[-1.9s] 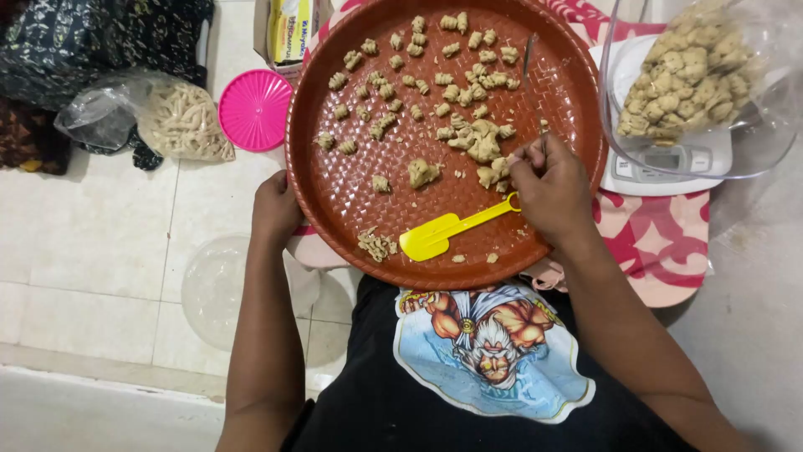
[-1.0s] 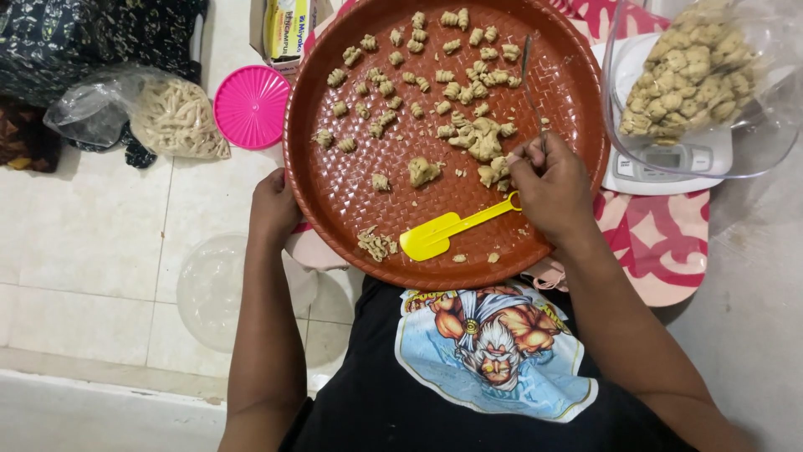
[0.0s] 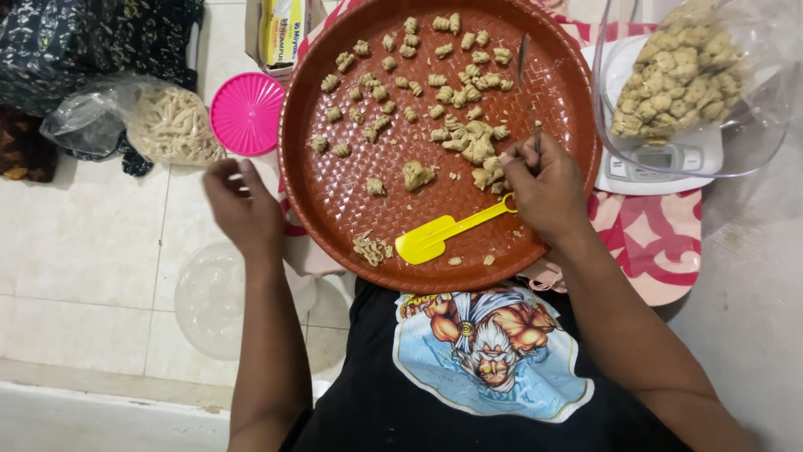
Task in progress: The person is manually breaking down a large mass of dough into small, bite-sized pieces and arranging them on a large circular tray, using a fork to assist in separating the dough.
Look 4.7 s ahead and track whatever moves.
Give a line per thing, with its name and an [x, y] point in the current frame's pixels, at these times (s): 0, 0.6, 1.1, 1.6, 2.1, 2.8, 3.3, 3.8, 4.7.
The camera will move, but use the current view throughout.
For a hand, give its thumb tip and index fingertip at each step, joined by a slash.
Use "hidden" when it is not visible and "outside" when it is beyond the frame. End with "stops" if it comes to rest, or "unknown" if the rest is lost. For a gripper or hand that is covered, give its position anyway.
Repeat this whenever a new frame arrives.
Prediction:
metal fork: [532, 108] [517, 65] [504, 70] [480, 98] [478, 96] [461, 108] [456, 102] [452, 118] [468, 194]
small beige dough piece: hidden [465, 115] [455, 117] [452, 120] [445, 123] [407, 90] [418, 81] [416, 97] [484, 132]
left hand: [243, 163]/[231, 164] [469, 139]/[466, 102] [453, 124]/[453, 102] [448, 123]/[451, 109] [443, 134]/[456, 127] [410, 89]/[411, 87] [419, 99]/[418, 95] [420, 106]/[424, 96] [490, 138]/[484, 179]
right hand: [510, 163]/[532, 169] [482, 111]/[509, 117] [493, 114]/[510, 120] [476, 121]/[477, 119] [491, 117]/[487, 120] [480, 123]/[463, 101] [480, 126]/[463, 96] [475, 142]/[450, 114] [503, 124]/[476, 131]

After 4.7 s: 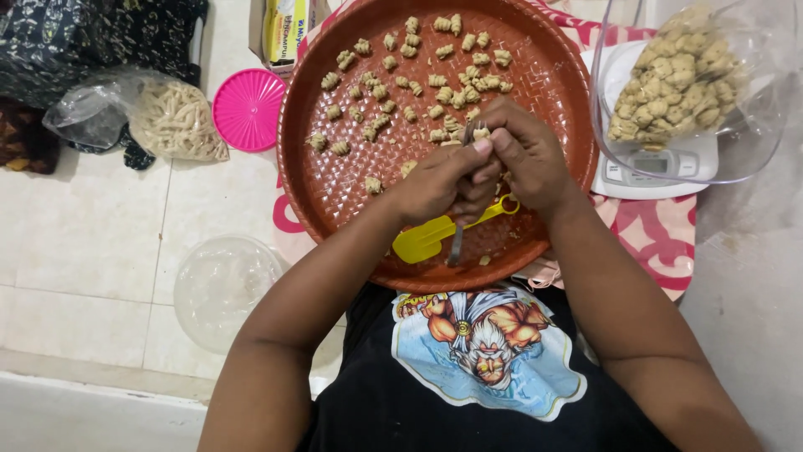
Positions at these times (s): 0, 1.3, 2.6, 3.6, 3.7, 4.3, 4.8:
metal fork: [463, 195] [461, 166] [473, 163] stops
small beige dough piece: [481, 133] [506, 126] [505, 133] [500, 124] [501, 122] [503, 134] [496, 132]
right hand: [498, 126]/[473, 132] [510, 116]/[505, 143] [512, 126]/[493, 114] [493, 127]/[475, 111] [494, 125]/[477, 107] [513, 111]/[499, 142] [503, 122]/[499, 118]

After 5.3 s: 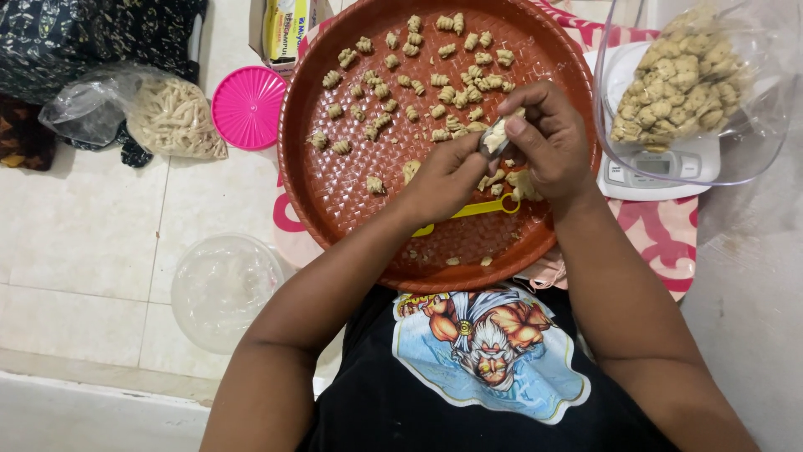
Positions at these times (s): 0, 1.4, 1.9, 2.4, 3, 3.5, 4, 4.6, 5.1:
metal fork: [479, 158] [463, 150] [440, 132] [439, 131] [451, 139] stops
small beige dough piece: [501, 131] [482, 110] [450, 86] [449, 85] [463, 94] [466, 93] [470, 97] stops
left hand: [485, 155]/[492, 170] [486, 150]/[494, 140] [453, 129]/[464, 129] [453, 129]/[462, 128] [467, 138]/[476, 132] stops
right hand: [506, 120]/[502, 115] [519, 110]/[524, 45] [511, 103]/[498, 111] [532, 108]/[516, 110] [506, 115]/[505, 56] [492, 120]/[499, 56] [485, 123]/[489, 64] [487, 120]/[509, 52] [492, 113]/[509, 47]

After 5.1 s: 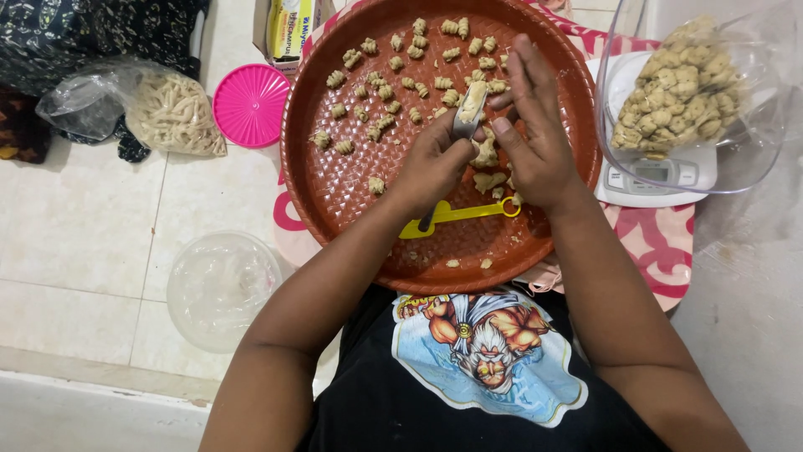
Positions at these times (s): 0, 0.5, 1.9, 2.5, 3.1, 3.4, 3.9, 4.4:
left hand: [474, 143]/[481, 139] [473, 139]/[479, 135] [472, 140]/[478, 134] [472, 141]/[483, 122] [473, 141]/[483, 129] stops
right hand: [496, 116]/[515, 52] [495, 116]/[496, 65] [491, 118]/[497, 63] [484, 125]/[503, 58] [484, 126]/[503, 61] [486, 122]/[513, 55] [486, 119]/[515, 52] [492, 120]/[507, 57]

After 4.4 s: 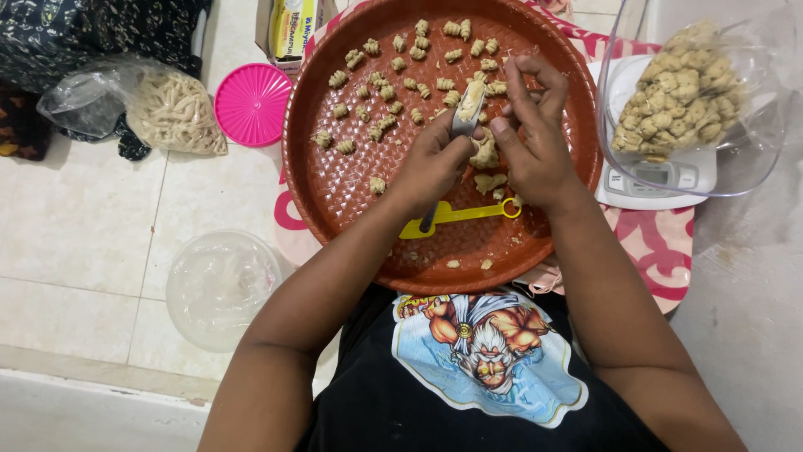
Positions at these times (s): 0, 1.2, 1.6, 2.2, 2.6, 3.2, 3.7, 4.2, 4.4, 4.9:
metal fork: [455, 144] [454, 144] [455, 146] [455, 146] [463, 151] [473, 147] [472, 155] [466, 163] [464, 160] [458, 155]
small beige dough piece: [470, 102] [468, 100] [470, 102] [470, 101] [480, 103] [490, 104] [488, 114] [486, 121] [484, 120] [479, 112]
left hand: [473, 140]/[482, 132] [475, 139]/[481, 136] [473, 138]/[481, 136] [466, 131]/[480, 135] [473, 144]/[482, 136] [478, 144]/[493, 139] [488, 171]/[494, 123] [497, 162]/[501, 145] [487, 151]/[495, 116] [475, 134]/[486, 132]
right hand: [494, 121]/[510, 59] [496, 118]/[504, 65] [496, 114]/[519, 51] [499, 118]/[519, 53] [506, 114]/[518, 55] [505, 117]/[515, 59] [491, 125]/[484, 80] [486, 128]/[478, 95] [496, 124]/[487, 92] [494, 124]/[492, 73]

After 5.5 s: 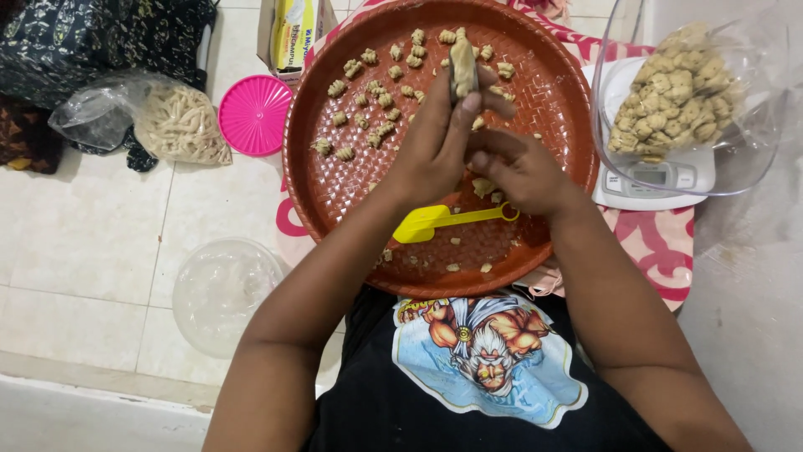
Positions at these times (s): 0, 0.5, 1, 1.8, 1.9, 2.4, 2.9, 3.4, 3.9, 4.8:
metal fork: [459, 126] [477, 140] [483, 145] [473, 157] [473, 157] [474, 157] [472, 158] [473, 157] [471, 157] [516, 128]
small beige dough piece: [463, 65] [483, 78] [454, 85] [439, 94] [439, 94] [440, 93] [436, 93] [431, 89] [426, 92] hidden
left hand: [478, 101]/[496, 82] [493, 109]/[509, 95] [466, 110]/[442, 78] [440, 105]/[431, 97] [436, 102]/[428, 95] [441, 109]/[435, 99] [428, 98]/[427, 89] [430, 102]/[424, 84] [428, 104]/[422, 92] [461, 129]/[462, 110]
right hand: [475, 159]/[464, 161] [472, 158]/[475, 161] [476, 151]/[485, 164] [467, 159]/[479, 172] [467, 160]/[478, 173] [468, 159]/[481, 173] [466, 162]/[477, 175] [468, 162]/[479, 175] [467, 162]/[477, 176] [483, 130]/[486, 111]

